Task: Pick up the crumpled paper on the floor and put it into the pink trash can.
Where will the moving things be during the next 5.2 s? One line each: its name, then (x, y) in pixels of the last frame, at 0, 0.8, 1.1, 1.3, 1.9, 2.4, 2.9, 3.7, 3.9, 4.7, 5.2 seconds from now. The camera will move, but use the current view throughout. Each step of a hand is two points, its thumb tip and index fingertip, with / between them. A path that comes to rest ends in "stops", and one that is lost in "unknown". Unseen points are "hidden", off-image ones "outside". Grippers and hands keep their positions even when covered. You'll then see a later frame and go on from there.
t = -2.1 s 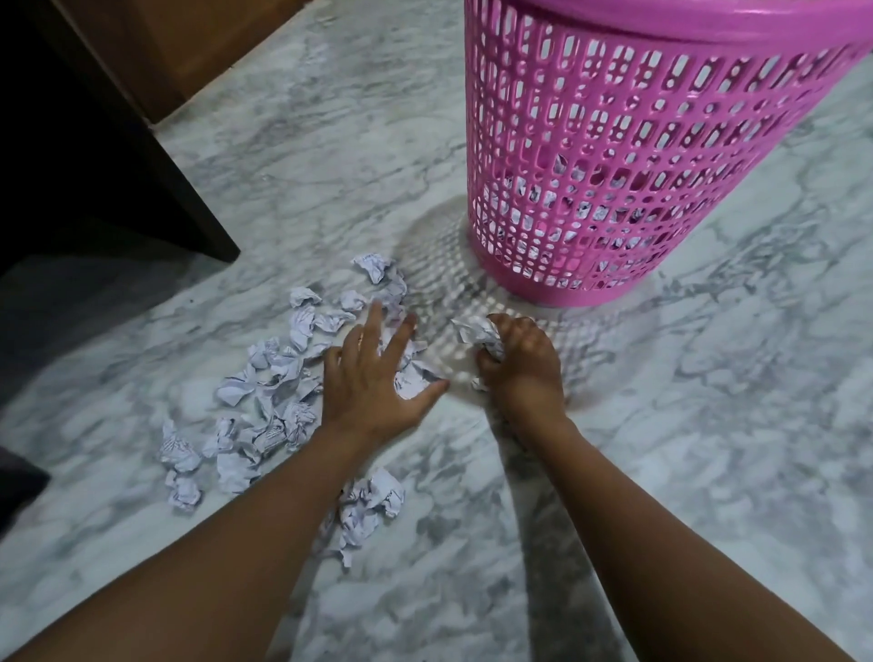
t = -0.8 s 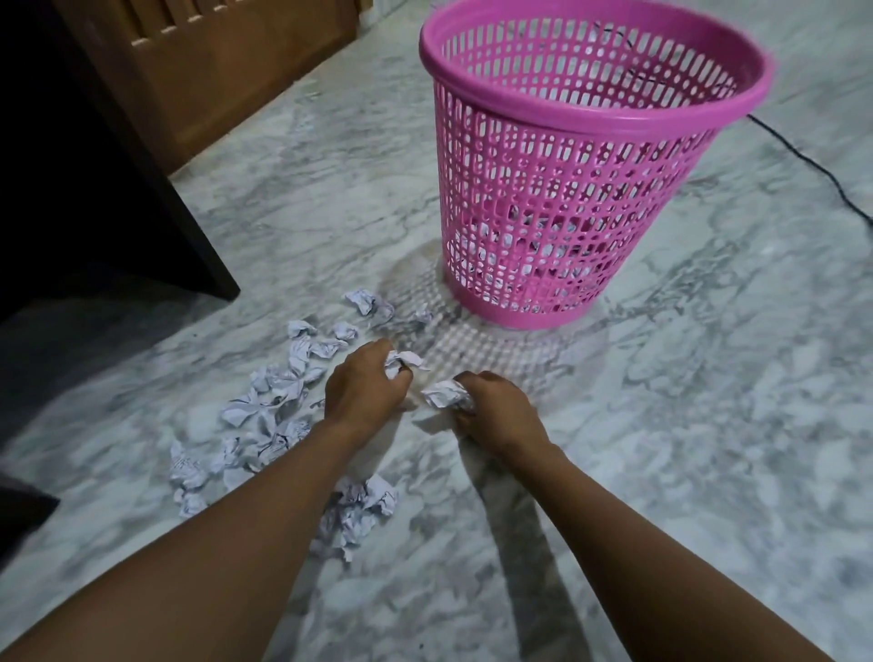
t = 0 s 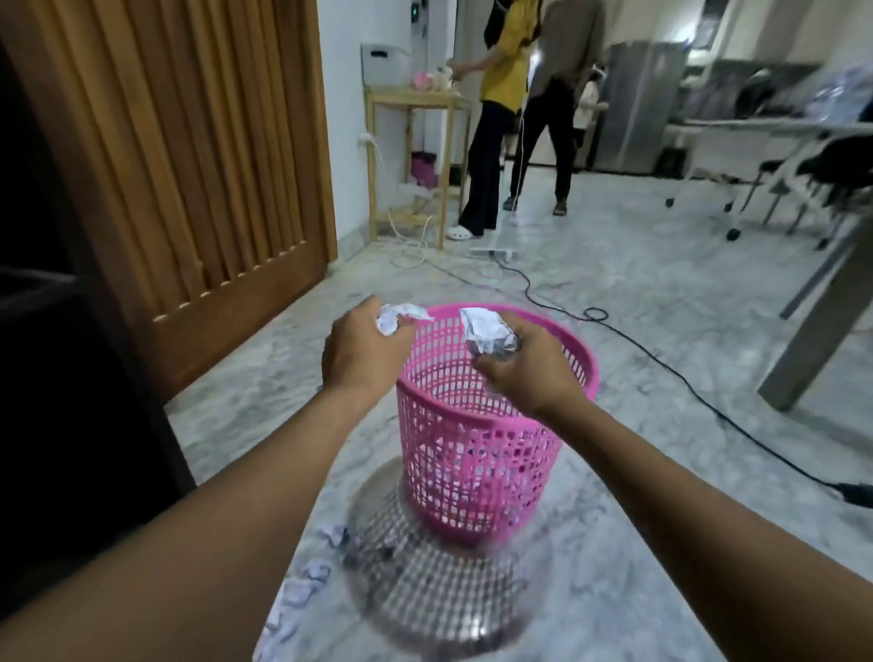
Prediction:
bunch of crumpled white paper: (487, 332) (508, 334) hidden hidden hidden hidden hidden hidden hidden hidden hidden
bunch of crumpled white paper: (286, 607) (286, 607) (286, 607) (286, 607) (286, 607) (286, 607) outside outside stops
bunch of crumpled white paper: outside outside outside outside outside outside outside (262, 608) (264, 640) (272, 661) (264, 658)
left hand: (406, 318)/(392, 335) (467, 387)/(452, 389) (460, 389)/(433, 404) (440, 397)/(424, 389) (269, 636)/(241, 609) outside outside outside outside outside outside
right hand: (475, 364)/(473, 335) (499, 355)/(508, 336) (473, 388)/(486, 372) (457, 399)/(463, 418) outside outside outside (247, 612)/(252, 595) (256, 638)/(251, 623) outside/(230, 634) outside/(221, 647)

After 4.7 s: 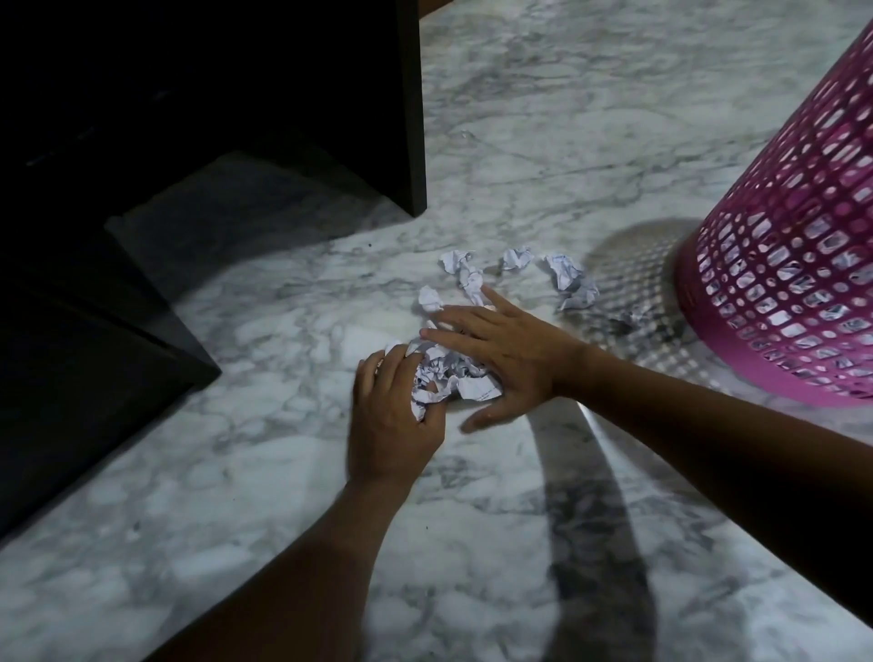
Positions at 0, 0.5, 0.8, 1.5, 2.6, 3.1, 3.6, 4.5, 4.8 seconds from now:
bunch of crumpled white paper: (426, 382) (423, 378) (423, 386) (492, 288) (467, 252) (544, 249) (576, 275) (575, 294) (570, 289)
bunch of crumpled white paper: (468, 374) (460, 366) (455, 369) (566, 299) (615, 266) (600, 294) (586, 320) (578, 330) (631, 320)
left hand: (429, 395)/(414, 355) (425, 390)/(418, 368) (432, 391)/(418, 388) (452, 305)/(456, 280) (438, 263)/(434, 256) (489, 270)/(515, 243) (530, 294)/(550, 275) (539, 311)/(552, 296) (536, 301)/(544, 297)
right hand: (461, 420)/(427, 322) (441, 386)/(418, 329) (444, 375)/(441, 357) (563, 305)/(562, 272) (608, 273)/(609, 244) unknown

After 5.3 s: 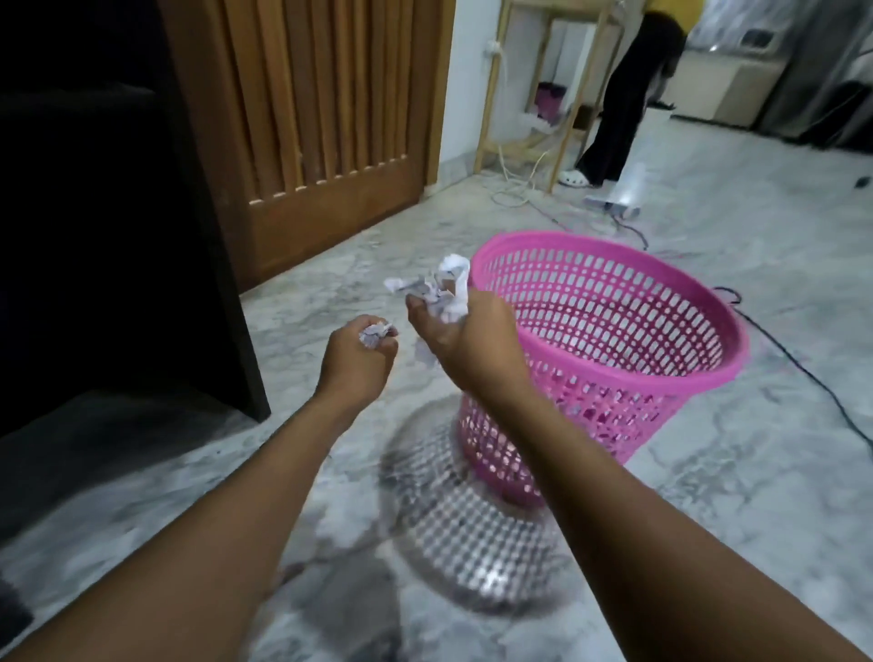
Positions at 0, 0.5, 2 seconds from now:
pink perforated trash can: (580, 375) (580, 375) (225, 493)
bunch of crumpled white paper: (375, 333) (578, 302) hidden
bunch of crumpled white paper: (442, 289) (689, 209) hidden
left hand: (385, 335)/(396, 334) (604, 291)/(603, 283) outside
right hand: (413, 296)/(425, 324) (660, 214)/(663, 247) (314, 315)/(328, 303)

